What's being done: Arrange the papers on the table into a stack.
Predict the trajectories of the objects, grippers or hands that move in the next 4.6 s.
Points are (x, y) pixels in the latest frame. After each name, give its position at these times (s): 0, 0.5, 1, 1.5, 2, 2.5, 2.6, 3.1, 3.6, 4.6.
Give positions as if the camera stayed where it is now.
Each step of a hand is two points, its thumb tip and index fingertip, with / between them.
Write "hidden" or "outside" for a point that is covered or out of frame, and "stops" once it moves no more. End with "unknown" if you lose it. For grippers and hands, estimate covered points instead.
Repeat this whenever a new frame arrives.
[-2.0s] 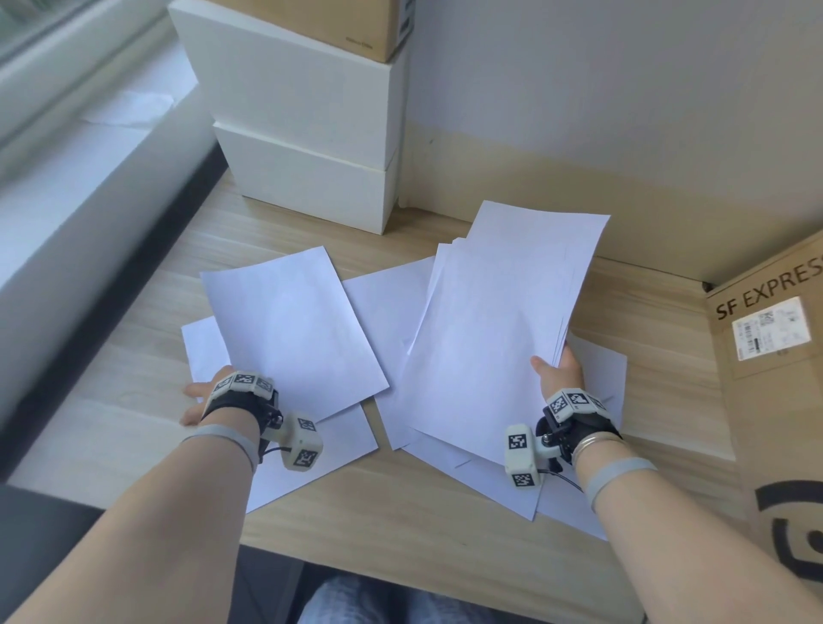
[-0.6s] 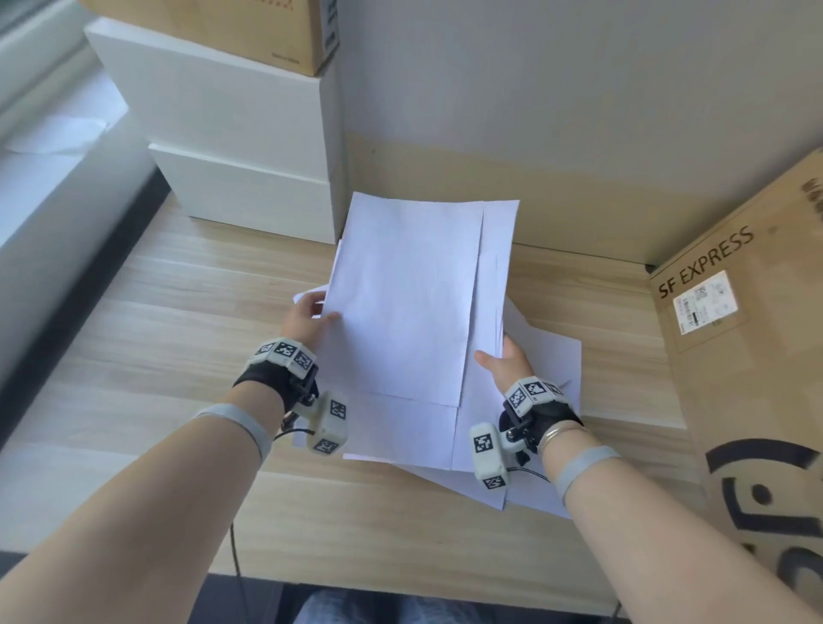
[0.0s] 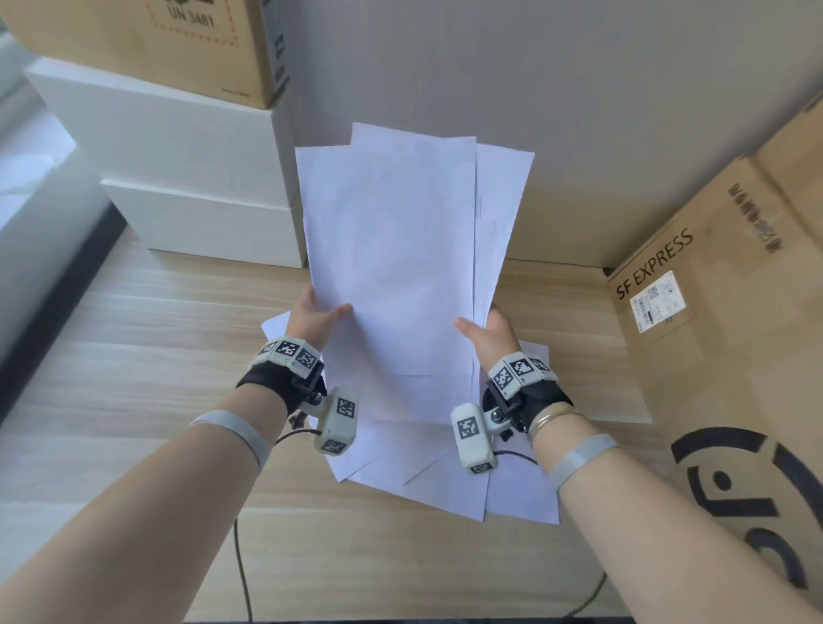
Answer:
stack of white papers: (401, 283) (413, 284) (406, 290) (410, 302) (383, 312) (313, 347) (312, 351) (303, 355) (302, 355) (340, 361)
batch of loose white sheets: (431, 463) (431, 463) (431, 463) (431, 463) (431, 463) (431, 463) (415, 389) (412, 379) (407, 376) (435, 386)
left hand: (349, 308)/(333, 284) (375, 269)/(354, 229) (367, 280)/(357, 250) (368, 331)/(365, 318) (349, 325)/(342, 321) (279, 366)/(276, 367) (277, 371)/(273, 371) (269, 374)/(265, 375) (265, 375)/(264, 372) (305, 375)/(298, 379)
right hand: (461, 317)/(463, 303) (459, 264)/(471, 255) (492, 225)/(497, 211) (433, 336)/(446, 323) (420, 314)/(431, 328) (431, 358)/(410, 329) (427, 363)/(402, 328) (427, 355)/(430, 344) (388, 344)/(406, 330) (478, 386)/(485, 382)

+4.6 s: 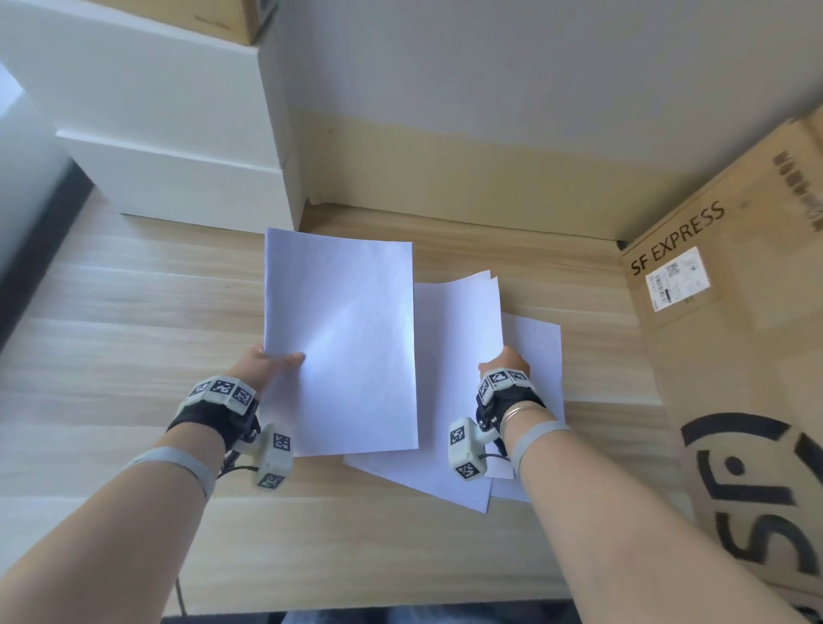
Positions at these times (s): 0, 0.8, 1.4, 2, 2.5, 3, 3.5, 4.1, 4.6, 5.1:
stack of white papers: (341, 342) (368, 361) (374, 362) (362, 362) (370, 373) (408, 379) (443, 267) (449, 264) (445, 258) (437, 258)
batch of loose white sheets: (453, 380) (493, 403) (502, 405) (530, 378) (491, 382) hidden hidden hidden hidden hidden
left hand: (304, 358)/(296, 361) (332, 373)/(325, 373) (338, 371)/(332, 370) (326, 371)/(315, 373) (352, 384)/(336, 381) (382, 384)/(367, 381) (399, 291)/(387, 280) (395, 179)/(388, 196) (393, 183)/(383, 180) (392, 269)/(393, 265)
right hand: (486, 368)/(494, 364) (517, 388)/(541, 355) (535, 407)/(559, 397) (577, 371)/(581, 362) (529, 368)/(524, 357) (452, 364)/(482, 350) (506, 298)/(508, 282) (553, 185)/(534, 208) (512, 201)/(525, 197) (475, 284)/(483, 276)

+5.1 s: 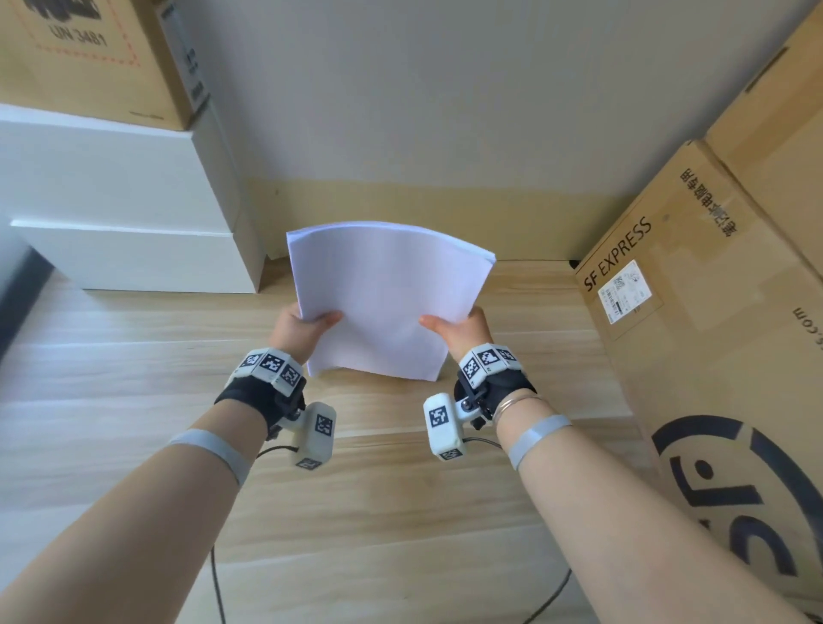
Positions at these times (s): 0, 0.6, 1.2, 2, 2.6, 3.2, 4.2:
stack of white papers: (383, 300) (389, 293) (387, 288) (399, 310) (389, 327) (396, 343) (398, 273)
left hand: (341, 316)/(341, 312) (341, 319)/(340, 322) (312, 339)/(301, 324) (335, 342)/(325, 321) (338, 364)/(326, 357) (318, 322)/(306, 299) (353, 309)/(349, 298)
right hand: (422, 321)/(430, 312) (447, 228)/(452, 184) (436, 257)/(446, 252) (461, 342)/(471, 328) (442, 368)/(451, 356) (466, 322)/(481, 311) (442, 307)/(444, 293)

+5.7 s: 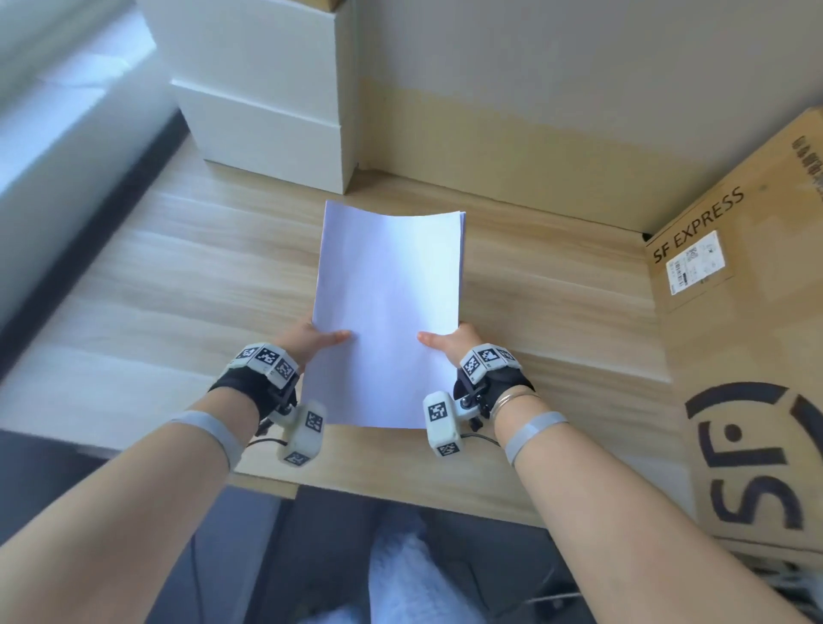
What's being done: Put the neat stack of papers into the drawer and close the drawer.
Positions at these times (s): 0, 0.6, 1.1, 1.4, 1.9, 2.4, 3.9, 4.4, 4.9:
stack of white papers: (386, 319) (104, 623) outside outside outside (99, 600) outside outside hidden
drawer with wooden front: (231, 547) (231, 547) (231, 547) (231, 547) (231, 547) (231, 547) outside (150, 566) (178, 499)
left hand: (358, 336)/(348, 329) (149, 530)/(160, 504) outside outside (108, 608)/(110, 589) (165, 554)/(162, 545) outside outside (185, 540)/(175, 535)
right hand: (421, 334)/(439, 336) (275, 470)/(277, 479) (177, 585)/(179, 586) (195, 583)/(196, 586) (251, 541)/(244, 541) (274, 522)/(260, 528) (233, 564)/(224, 568) (263, 546)/(246, 555) (310, 518)/(285, 531)

